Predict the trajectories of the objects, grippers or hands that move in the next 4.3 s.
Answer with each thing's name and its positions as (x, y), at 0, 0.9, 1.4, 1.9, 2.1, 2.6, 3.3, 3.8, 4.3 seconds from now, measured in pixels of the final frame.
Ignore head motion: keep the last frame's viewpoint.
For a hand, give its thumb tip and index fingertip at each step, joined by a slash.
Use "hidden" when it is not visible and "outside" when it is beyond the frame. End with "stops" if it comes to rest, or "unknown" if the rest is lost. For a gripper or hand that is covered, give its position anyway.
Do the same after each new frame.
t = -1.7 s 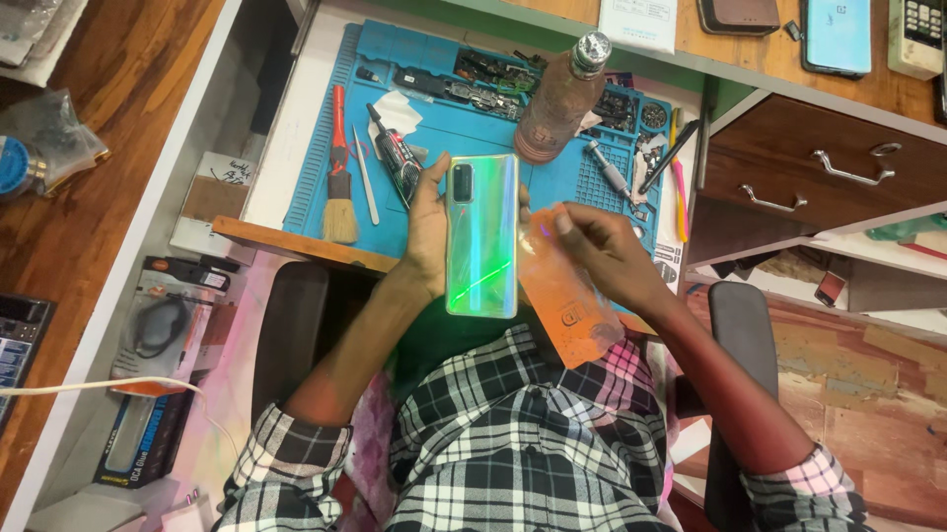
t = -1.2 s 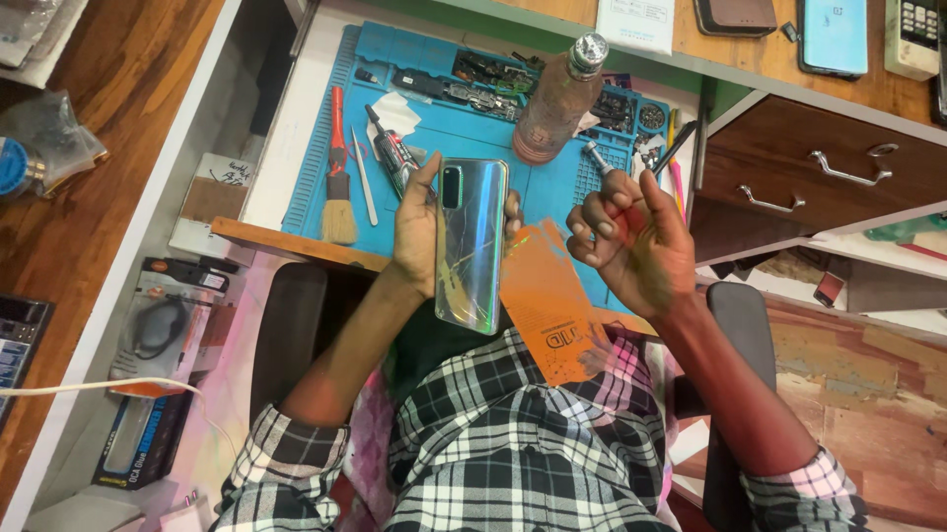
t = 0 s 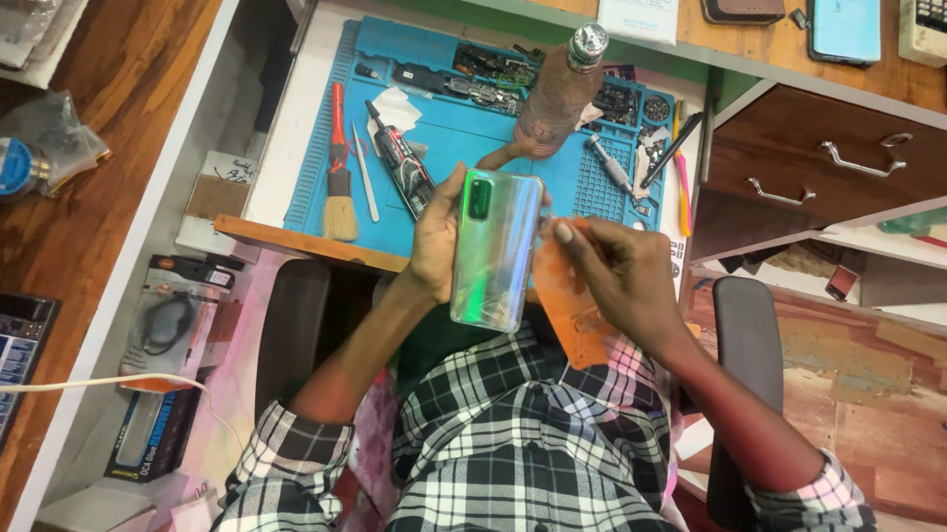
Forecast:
iridescent silver smartphone: (494, 250) (518, 281) (520, 299) (522, 312) (518, 318) (510, 336) (511, 358) (509, 269) (462, 220)
orange plastic sheet: (573, 300) (608, 271) (617, 273) (631, 293) (629, 295) (631, 299) (659, 313) (653, 314) (567, 322)
left hand: (454, 166)/(529, 164) (507, 195)/(567, 200) (529, 219)/(581, 223) (535, 234)/(577, 235) (543, 241)/(582, 287) (542, 255)/(577, 319) (541, 261)/(591, 306) (420, 154)/(550, 181) (369, 185)/(421, 131)
right hand: (561, 234)/(551, 235) (586, 214)/(593, 217) (592, 215)/(598, 222) (582, 247)/(571, 230) (585, 251)/(572, 238) (580, 280)/(573, 266) (580, 292)/(566, 284) (600, 269)/(592, 269) (545, 238)/(543, 270)

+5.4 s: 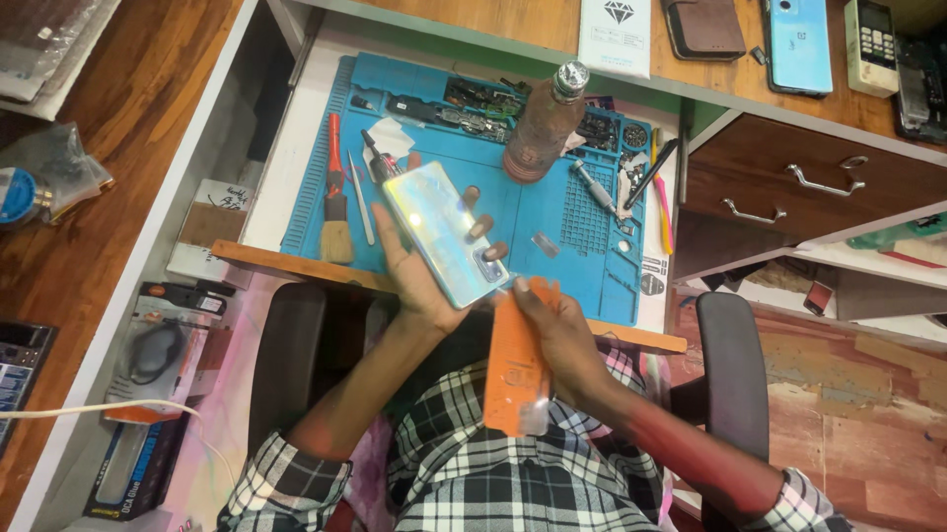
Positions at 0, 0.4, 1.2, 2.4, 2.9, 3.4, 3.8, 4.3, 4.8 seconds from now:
orange plastic sheet: (518, 359) (538, 350) (554, 352) (549, 353) (538, 346) (546, 352) (574, 327) (575, 304) (564, 304)
plastic bottle of pinkish liquid with silver cap: (543, 127) (543, 127) (543, 127) (543, 127) (543, 127) (543, 127) (543, 127) (542, 131) (593, 176)
left hand: (372, 209)/(419, 165) (387, 207)/(430, 173) (398, 198)/(444, 166) (398, 195)/(443, 161) (398, 195)/(442, 160) (389, 200)/(433, 160) (390, 197)/(469, 172) (387, 192)/(466, 175) (378, 192)/(459, 164)
right hand: (520, 283)/(501, 303) (519, 281)/(517, 315) (517, 278)/(522, 317) (515, 283)/(535, 321) (518, 275)/(520, 308) (514, 278)/(532, 315) (555, 236)/(545, 280) (543, 176)/(570, 90) (560, 196)/(590, 138)

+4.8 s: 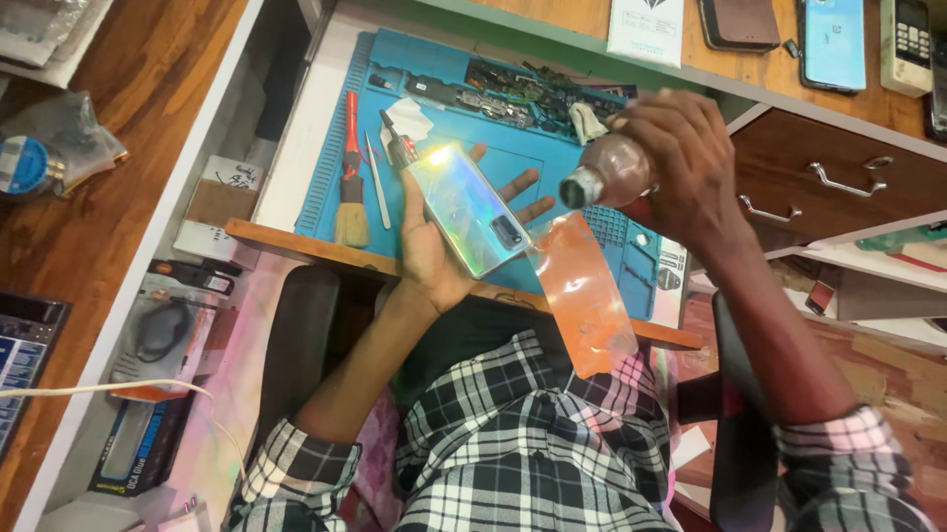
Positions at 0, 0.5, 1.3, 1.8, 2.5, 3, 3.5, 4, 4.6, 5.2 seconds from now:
iridescent silver smartphone: (469, 210) (468, 212) (470, 211) (470, 209) (468, 209) (462, 206) (487, 180) (485, 175) (485, 184) (488, 185)
orange plastic sheet: (583, 294) (589, 306) (589, 312) (578, 310) (584, 306) (582, 300) (585, 292) (586, 278) (584, 295) (591, 290)
plastic bottle of pinkish liquid with silver cap: (629, 164) (651, 183) (653, 182) (627, 209) (607, 76) outside stops
left hand: (398, 170)/(482, 145) (398, 168)/(485, 147) (397, 167)/(488, 145) (397, 164)/(493, 140) (398, 160)/(487, 141) (380, 169)/(475, 136) (427, 133)/(492, 112) (425, 135)/(488, 121) (421, 142)/(473, 109) (422, 144)/(490, 126)
right hand: (587, 183)/(625, 124) (619, 177)/(608, 174) (615, 175)/(607, 175) (592, 195)/(609, 174) unknown

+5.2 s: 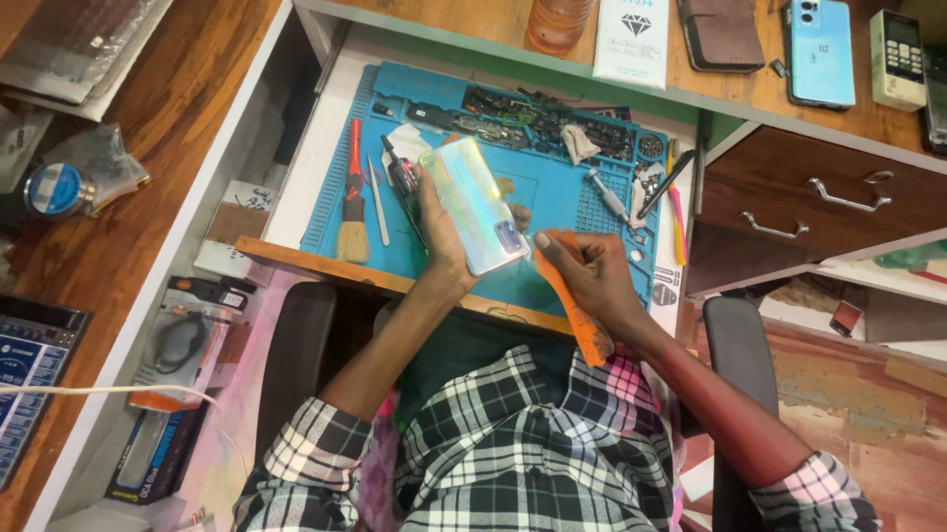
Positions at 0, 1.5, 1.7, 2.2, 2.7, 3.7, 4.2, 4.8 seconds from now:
left hand: (412, 168)/(477, 151) (409, 172)/(457, 139) (410, 171)/(459, 139) (414, 172)/(482, 160) (423, 173)/(494, 168) stops

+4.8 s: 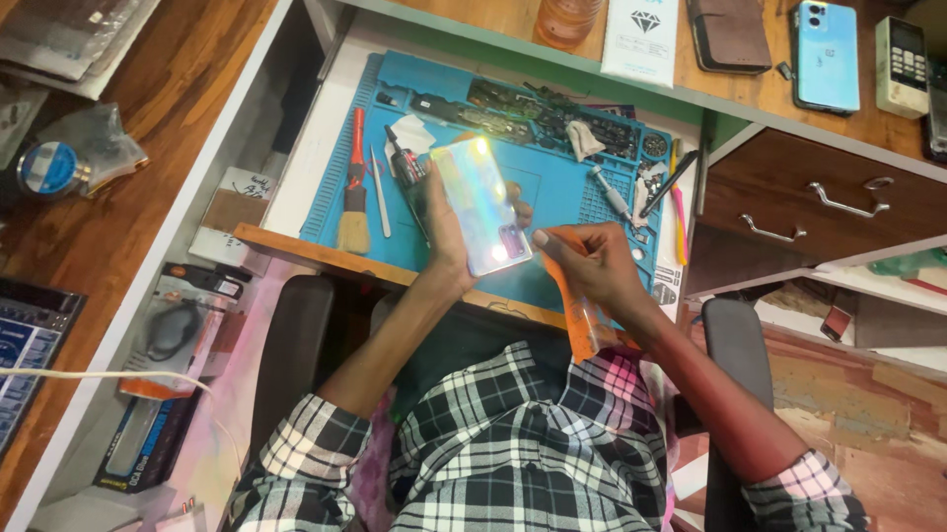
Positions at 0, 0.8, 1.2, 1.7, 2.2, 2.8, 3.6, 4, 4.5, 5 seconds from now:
iridescent silver smartphone: (481, 205) (482, 205) (484, 204) (488, 206) (493, 212) (497, 214) (497, 219) (504, 220) (516, 238) (512, 246)
orange plastic sheet: (577, 299) (570, 299) (563, 296) (570, 296) (569, 293) (570, 291) (564, 290) (569, 284) (566, 277) (595, 279)
left hand: (421, 162)/(495, 160) (424, 160)/(479, 140) (425, 165)/(485, 154) (429, 160)/(513, 181) (432, 163)/(520, 189) (440, 165)/(515, 165) (445, 166)/(504, 144) (450, 163)/(510, 144) (479, 176)/(534, 171) (479, 179)/(532, 176)
right hand: (541, 237)/(543, 269) (539, 235)/(541, 268) (543, 230)/(544, 267) (544, 232)/(557, 272) (546, 227)/(552, 270) (545, 231)/(543, 256) (544, 223)/(558, 260) (551, 219)/(560, 256) (563, 211)/(555, 232) (564, 216)/(560, 232)

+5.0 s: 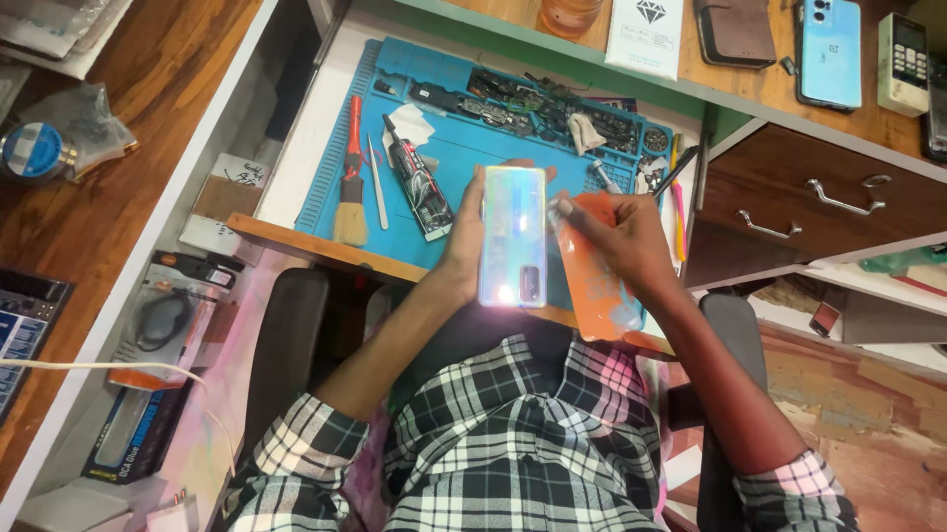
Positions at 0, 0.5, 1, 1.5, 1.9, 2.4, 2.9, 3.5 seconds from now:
iridescent silver smartphone: (513, 236) (491, 218) stops
orange plastic sheet: (598, 272) (594, 314) (595, 326) (600, 327) (599, 329) (597, 330) (593, 332) (589, 327)
left hand: (480, 167)/(535, 165) (446, 158)/(494, 142) (442, 158)/(490, 139) (441, 157)/(491, 141) (440, 157)/(492, 141) (439, 154)/(491, 139) (435, 151)/(494, 137) (443, 157)/(497, 144)
right hand: (567, 206)/(562, 223) (556, 247)/(560, 270) (552, 259)/(562, 285) (555, 258)/(563, 284) (553, 262)/(563, 286) (551, 264)/(556, 277) (551, 266)/(558, 269) (549, 260)/(555, 269)

